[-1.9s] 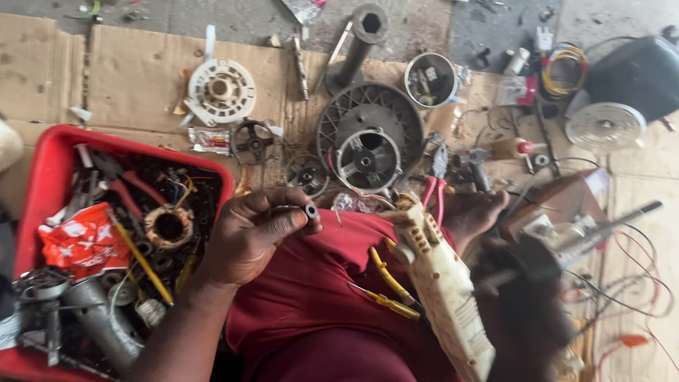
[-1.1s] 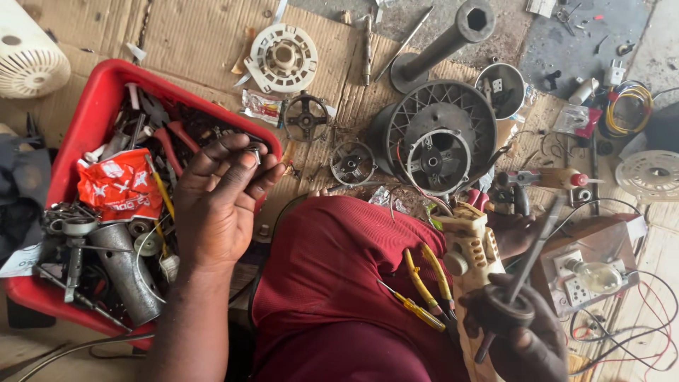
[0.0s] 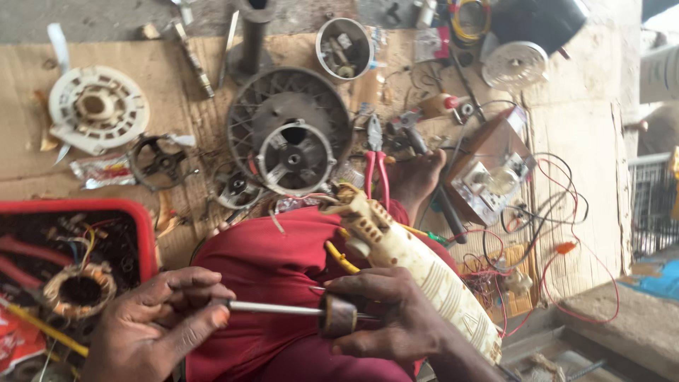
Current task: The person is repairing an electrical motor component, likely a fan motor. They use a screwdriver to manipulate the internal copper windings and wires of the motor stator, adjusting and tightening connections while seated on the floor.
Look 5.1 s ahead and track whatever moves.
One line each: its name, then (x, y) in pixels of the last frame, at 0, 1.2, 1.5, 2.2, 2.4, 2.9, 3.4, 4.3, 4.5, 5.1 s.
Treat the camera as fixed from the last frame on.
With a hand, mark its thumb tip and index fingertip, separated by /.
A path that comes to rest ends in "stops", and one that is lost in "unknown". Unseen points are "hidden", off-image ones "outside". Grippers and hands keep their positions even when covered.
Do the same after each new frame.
motor rotor with steel shaft: (336, 315) (377, 295) (389, 288) (439, 277) (493, 249) (458, 251) (411, 246) hidden hidden hidden
small metal washer: (227, 305) (359, 289) (286, 241) (342, 229) (337, 229) (366, 255) hidden hidden hidden hidden
small black spacer sleeve: (394, 13) (394, 13) (394, 13) (394, 13) (394, 13) (394, 13) (394, 13) (394, 13) (388, 25) (411, 76)
left hand: (214, 315)/(215, 281) (348, 308)/(354, 285) (285, 260)/(292, 240) (329, 239)/(341, 226) (317, 248)/(325, 228) (351, 266)/(356, 246) (369, 252)/(339, 197) (361, 174)/(359, 162) (441, 184)/(443, 178) (259, 164)/(250, 146)
right hand: (337, 353)/(330, 288) (393, 328)/(368, 269) (398, 314)/(379, 263) (459, 304)/(430, 250) (513, 265)/(479, 249) (463, 282)/(468, 225) (412, 286)/(406, 209) (409, 16)/(415, 15) (393, 21)/(397, 14) (429, 76)/(419, 63)

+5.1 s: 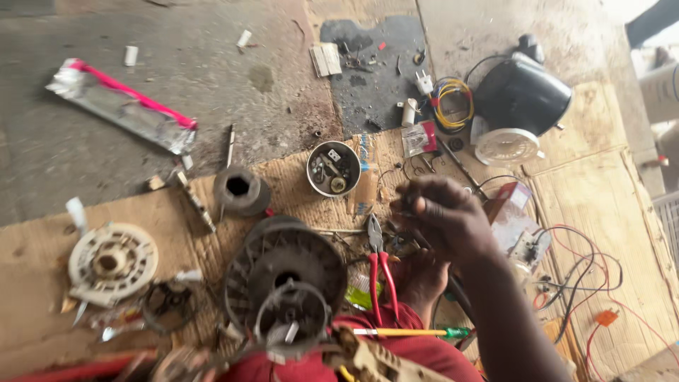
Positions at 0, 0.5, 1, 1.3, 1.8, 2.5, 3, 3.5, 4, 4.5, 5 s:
small black spacer sleeve: (403, 207) (417, 360) outside outside (225, 378) outside outside outside outside outside outside
left hand: (260, 312)/(250, 288) outside/(250, 373) outside outside outside/(198, 369) outside/(183, 372) outside/(259, 381) outside outside outside outside
right hand: (421, 207)/(410, 188) (436, 366)/(432, 337) outside/(411, 380) outside (430, 226)/(433, 217) (411, 201)/(412, 194) (412, 349)/(411, 339) outside/(417, 369) outside outside outside

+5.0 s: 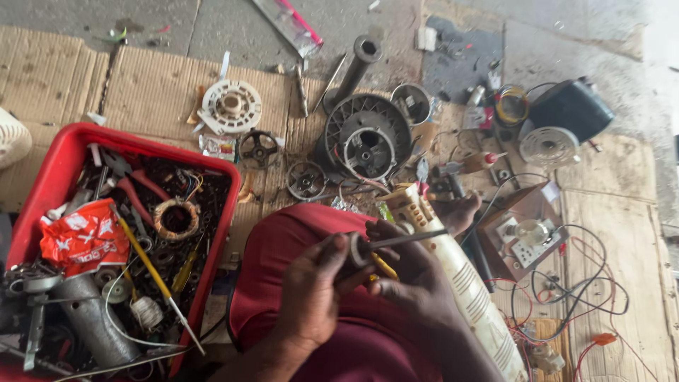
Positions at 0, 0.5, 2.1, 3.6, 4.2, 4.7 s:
motor rotor with steel shaft: (355, 250) (516, 208) (443, 199) stops
copper-wound stator with wires: (176, 219) (176, 219) hidden (353, 150) (362, 136) (367, 139)
silver motor end housing: (368, 153) (368, 153) (368, 153) (332, 153) (346, 151) (352, 149)
left hand: (343, 240)/(362, 240) (452, 320)/(459, 247) (295, 180)/(292, 170) (332, 186)/(328, 171) (349, 175)/(346, 169) (355, 170)/(349, 163)
right hand: (378, 285)/(383, 232) (487, 228)/(493, 213) (416, 216)/(420, 173) (342, 172)/(359, 123) (352, 164)/(369, 114) (357, 167)/(377, 120)

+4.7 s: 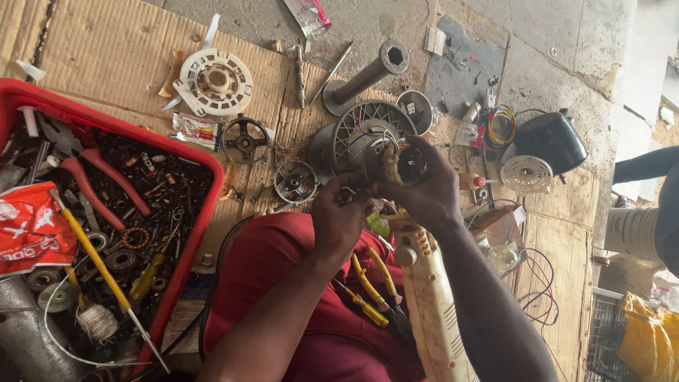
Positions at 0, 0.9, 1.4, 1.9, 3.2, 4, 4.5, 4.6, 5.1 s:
motor rotor with steel shaft: (441, 222) (441, 222) (434, 224) (513, 270) hidden (454, 168) (409, 167) (407, 168) (413, 170)
copper-wound stator with wires: (401, 164) (412, 172) (412, 172) (405, 172) (416, 164) (419, 160) (417, 163) stops
silver motor end housing: (373, 166) (386, 173) (386, 173) (388, 174) hidden (400, 167) (400, 168) (400, 166) (403, 171)
cream plastic fan stand body: (432, 302) (432, 302) (432, 302) (432, 302) (432, 302) (432, 302) (432, 302) (432, 302) (440, 316)
left hand: (370, 188)/(364, 177) (348, 201)/(351, 184) (358, 229)/(354, 207) (403, 212)/(373, 134) (417, 196)/(414, 133) (416, 199)/(410, 130) (408, 192)/(412, 132) (410, 194)/(413, 133) (412, 198)/(417, 139)
right hand: (377, 188)/(408, 137) (461, 207)/(465, 208) (427, 219)/(429, 220) (526, 275)/(513, 255) (474, 199)/(474, 185) (440, 185)/(465, 151) (434, 211)/(402, 208) (430, 200)/(407, 186) (422, 261)/(420, 200)

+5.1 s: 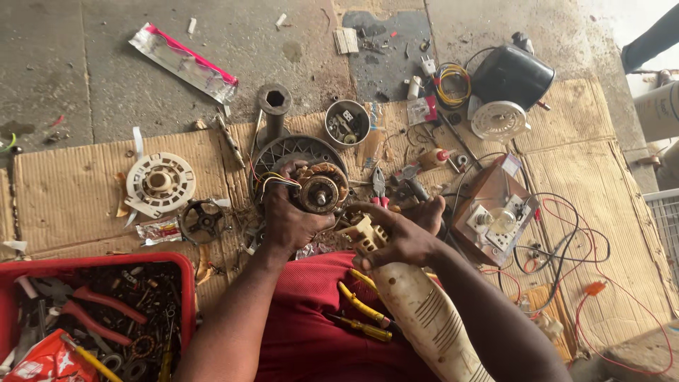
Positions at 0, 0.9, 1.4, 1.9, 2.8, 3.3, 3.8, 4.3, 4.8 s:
motor rotor with steel shaft: (319, 194) (309, 169) (316, 170) hidden hidden hidden hidden hidden (303, 181)
copper-wound stator with wires: (321, 188) (310, 178) (312, 176) (287, 182) (301, 185) stops
cream plastic fan stand body: (419, 305) (420, 294) (404, 295) stops
left hand: (335, 215)/(309, 166) (323, 204)/(286, 159) (323, 206)/(287, 162) (324, 204)/(289, 160) (321, 206)/(288, 163) (323, 205)/(294, 165) (325, 207)/(290, 162) (328, 201)/(307, 161) (324, 201)/(294, 153)
right hand: (369, 266)/(353, 210) (356, 249)/(347, 216) (314, 194)/(288, 146) (297, 179)/(293, 170) (295, 176)/(321, 179) (311, 168)/(314, 179) (297, 179)/(296, 167) (308, 178)/(305, 177) (307, 185)/(303, 174)

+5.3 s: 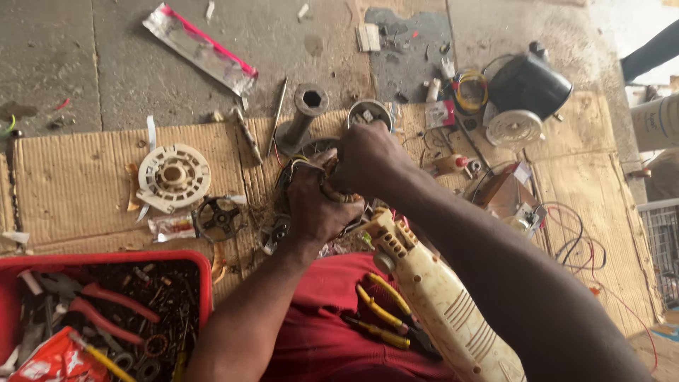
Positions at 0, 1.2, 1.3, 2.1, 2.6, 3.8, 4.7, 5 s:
left hand: (362, 196)/(334, 149) (358, 203)/(335, 154) (359, 201)/(338, 161) (362, 198)/(338, 165) (365, 198)/(341, 165) (363, 195)/(336, 150) (365, 187)/(334, 142) (367, 187)/(336, 143)
right hand: (337, 181)/(349, 171) (319, 187)/(345, 160) (312, 167)/(344, 153) (313, 131)/(310, 131) (318, 155)/(311, 147) (367, 165)/(355, 143) (355, 176)/(346, 160) (353, 177)/(353, 161)

